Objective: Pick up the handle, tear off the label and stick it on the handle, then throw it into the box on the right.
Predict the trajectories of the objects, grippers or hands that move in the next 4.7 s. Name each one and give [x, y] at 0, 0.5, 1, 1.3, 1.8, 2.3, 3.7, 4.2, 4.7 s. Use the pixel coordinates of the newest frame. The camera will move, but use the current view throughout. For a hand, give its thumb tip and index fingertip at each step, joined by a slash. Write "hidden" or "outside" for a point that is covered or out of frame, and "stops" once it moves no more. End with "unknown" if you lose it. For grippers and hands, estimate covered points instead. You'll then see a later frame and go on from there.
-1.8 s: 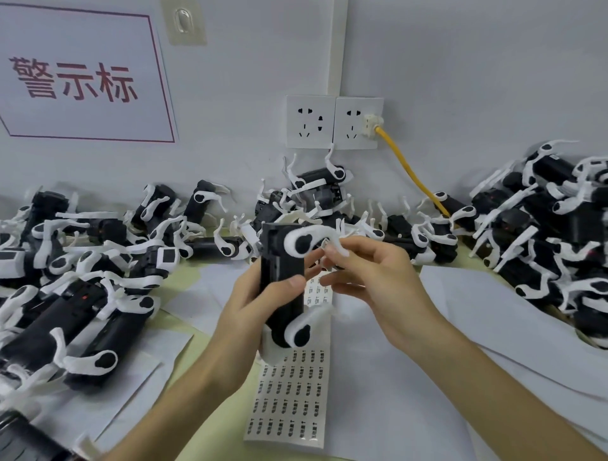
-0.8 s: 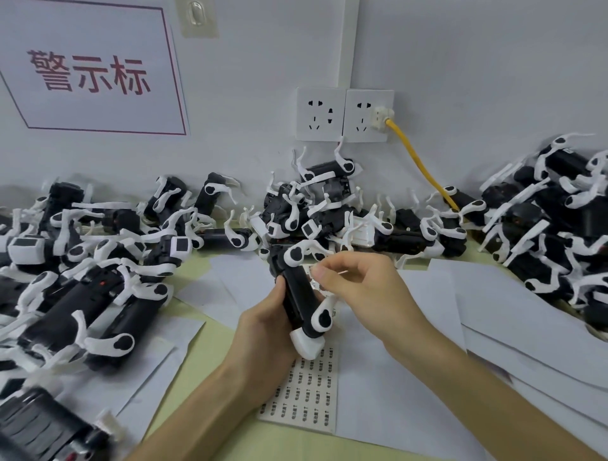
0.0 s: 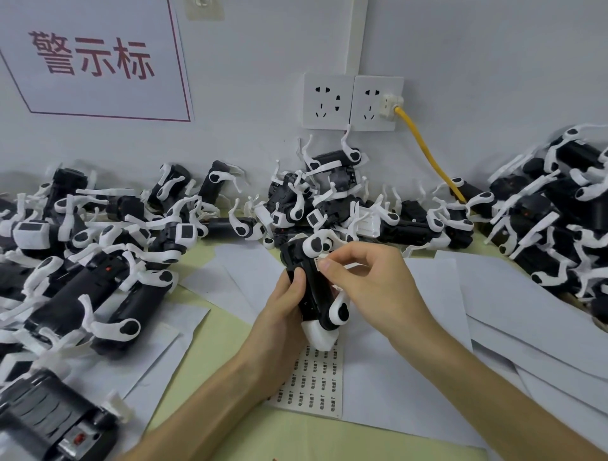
black and white toy handle: [313, 288] [313, 288] [315, 291] [309, 290] [315, 303] [316, 303] [403, 226] outside hidden
small white label: [318, 262] [319, 263] [321, 265] [316, 261] [326, 280] hidden hidden hidden hidden
left hand: [303, 268]/[324, 266] [307, 270]/[327, 263] [313, 270]/[331, 260] [299, 263]/[331, 261] [308, 268]/[341, 302] [308, 269]/[346, 282] [266, 250]/[299, 271] unknown
right hand: [319, 259]/[320, 266] [319, 260]/[322, 266] [319, 264]/[338, 274] [316, 263]/[323, 276] [332, 274]/[355, 299] [322, 279]/[336, 303] [427, 221]/[422, 224] [521, 162]/[503, 154] [488, 174]/[475, 169]

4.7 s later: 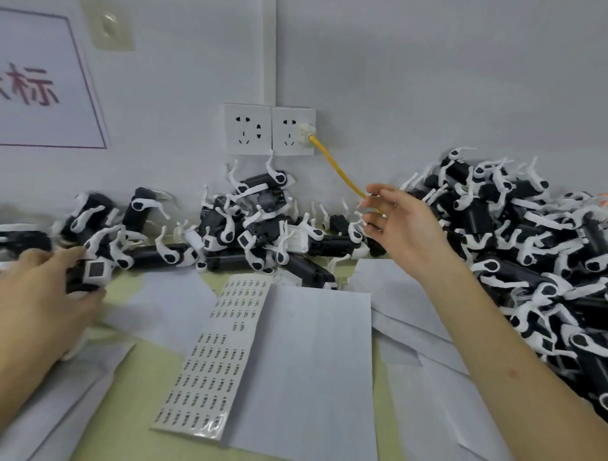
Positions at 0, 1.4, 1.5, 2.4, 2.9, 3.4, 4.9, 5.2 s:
black and white toy handle: [81, 274] [256, 204] [247, 201] [227, 211] [229, 180] [237, 182] [143, 188] [85, 169]
white paper sheet: [304, 371] [304, 371] [304, 371] [304, 371] [304, 371] [304, 371] [304, 371] [272, 358]
left hand: [93, 291]/[77, 249] [224, 202]/[224, 190] [230, 214]/[225, 172] [209, 183]/[212, 201] [198, 167]/[224, 176] [221, 193]/[227, 183] [154, 162]/[180, 174] [93, 137]/[118, 148]
right hand: [377, 195]/[366, 191] [281, 236]/[284, 185] [280, 235]/[279, 181] [253, 239]/[197, 187] [265, 175]/[258, 151] [260, 163]/[258, 129] [241, 269]/[254, 229] [240, 325]/[225, 278]

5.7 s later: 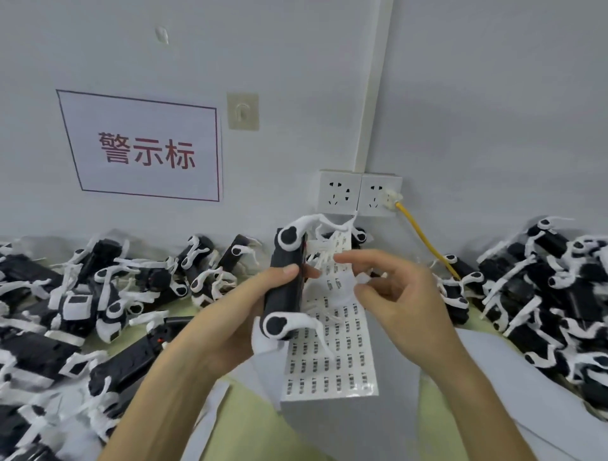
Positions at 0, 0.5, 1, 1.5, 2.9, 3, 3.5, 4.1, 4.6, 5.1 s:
black and white toy handle: [285, 283] [286, 281] [284, 276] [287, 278] [295, 278] [288, 277] [286, 282] [273, 278] [275, 277] [276, 286]
sheet of small printed labels: [331, 318] [326, 308] [320, 308] [309, 314] [353, 324] [348, 322] [336, 319] [337, 320] [342, 320] [339, 331]
white paper sheet: [375, 380] [390, 303] [389, 298] [381, 296] [412, 308] [415, 312] [402, 316] [412, 337] [423, 330] [427, 345]
small white label: hidden hidden hidden hidden hidden hidden hidden [353, 269] [352, 268] [369, 259]
left hand: [305, 275]/[323, 277] [314, 276]/[327, 264] [292, 263]/[319, 255] [304, 260]/[320, 264] [293, 245]/[328, 262] [286, 248]/[305, 249] [293, 260]/[324, 273] [273, 257]/[260, 233] [278, 239]/[296, 243] [281, 257]/[288, 247]
right hand: [358, 290]/[337, 260] [339, 286]/[332, 251] [339, 275]/[336, 257] [335, 284]/[337, 279] [353, 281]/[356, 282] [352, 278]/[354, 278] [348, 285]/[355, 283] [352, 277]/[350, 262] [364, 282]/[353, 269] [391, 280]/[376, 257]

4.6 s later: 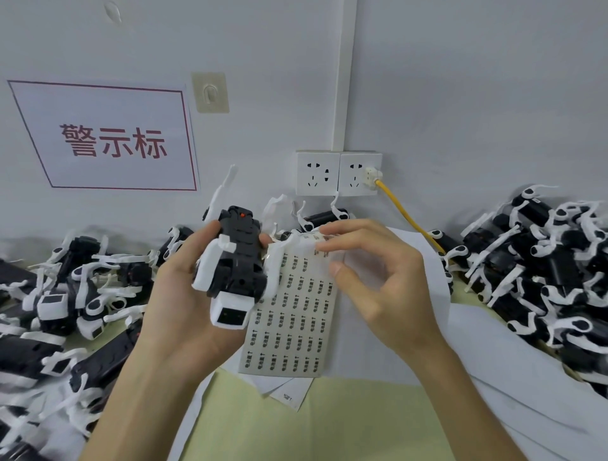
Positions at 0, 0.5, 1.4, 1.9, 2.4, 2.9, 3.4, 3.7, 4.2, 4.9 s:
black and white toy handle: [237, 264] [244, 273] [263, 278] [267, 280] [263, 278] [271, 277] [272, 275] [284, 279] stops
sheet of small printed labels: [296, 304] [301, 314] [315, 371] stops
white paper sheet: [375, 309] [383, 323] [393, 398] stops
small white label: [320, 250] [335, 239] [338, 251] [343, 249] [338, 249] [328, 256] [325, 247] [309, 262] [304, 265] [303, 267]
left hand: [237, 225]/[259, 228] [248, 244]/[254, 232] [258, 242]/[297, 255] [260, 240]/[298, 253] [264, 235]/[293, 256] [274, 242]/[301, 263] [312, 279]/[298, 271] [330, 285]/[307, 270] [328, 288]/[305, 271] [326, 285]/[300, 272]
right hand: [333, 263]/[321, 251] [359, 260]/[341, 237] [338, 250]/[347, 214] [344, 248]/[352, 221] [338, 250]/[339, 246] [332, 258]/[333, 264] [330, 252]/[327, 259] [310, 260]/[308, 268] [305, 261]/[302, 271] [303, 260]/[301, 270]

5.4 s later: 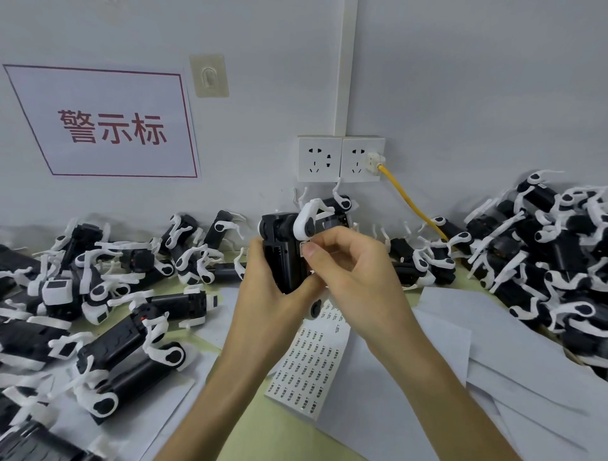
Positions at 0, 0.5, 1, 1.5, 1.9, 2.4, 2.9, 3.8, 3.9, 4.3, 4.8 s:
black and white toy handle: [288, 259] [301, 271] [311, 279] [304, 271] [299, 271] [303, 273] [286, 268] [567, 130] [574, 179] stops
black and white toy handle: [177, 305] [177, 305] [177, 305] [177, 305] [177, 305] [177, 305] [177, 305] [185, 300] [186, 300] [201, 298] [235, 256]
small white label: [303, 249] [312, 256] [321, 263] [316, 256] [313, 256] [309, 256] [296, 257] hidden hidden hidden hidden
left hand: [324, 271]/[297, 258] [346, 286]/[326, 264] [344, 300]/[332, 271] [342, 289]/[318, 268] [339, 287]/[318, 262] [341, 286]/[322, 265] [324, 278]/[293, 264] unknown
right hand: [303, 243]/[300, 250] [303, 248]/[316, 263] [320, 257]/[328, 266] [317, 256]/[313, 261] [311, 257]/[300, 257] [309, 263]/[326, 269] [332, 241]/[337, 264] [547, 188]/[492, 185] [535, 198]/[498, 187] [503, 208]/[489, 202] [393, 222]/[377, 224]

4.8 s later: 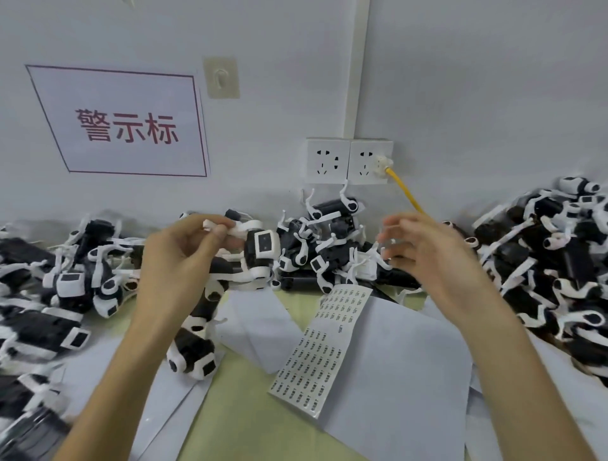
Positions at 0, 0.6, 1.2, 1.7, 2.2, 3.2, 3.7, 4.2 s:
black and white toy handle: [242, 255] [230, 224] [289, 224] [323, 234] [321, 242] [329, 231] [372, 198] [343, 295]
sheet of small printed labels: [322, 347] [322, 347] [322, 347] [322, 347] [322, 347] [322, 347] [324, 335] [161, 217]
white paper sheet: [399, 377] [399, 377] [399, 377] [399, 377] [399, 377] [399, 377] [393, 371] [229, 172]
left hand: [220, 225]/[235, 225] [177, 204]/[186, 212] [223, 215]/[240, 228] [259, 223]/[271, 239] [306, 263]/[309, 217] [289, 227]/[306, 212] [317, 333]/[311, 321] [182, 226]/[169, 217]
right hand: [399, 225]/[383, 226] [342, 250]/[327, 255] [324, 252]/[302, 226] [355, 238]/[317, 224] [342, 243]/[323, 231] [365, 243]/[346, 214] [398, 202]/[391, 195] [360, 305]/[352, 282]

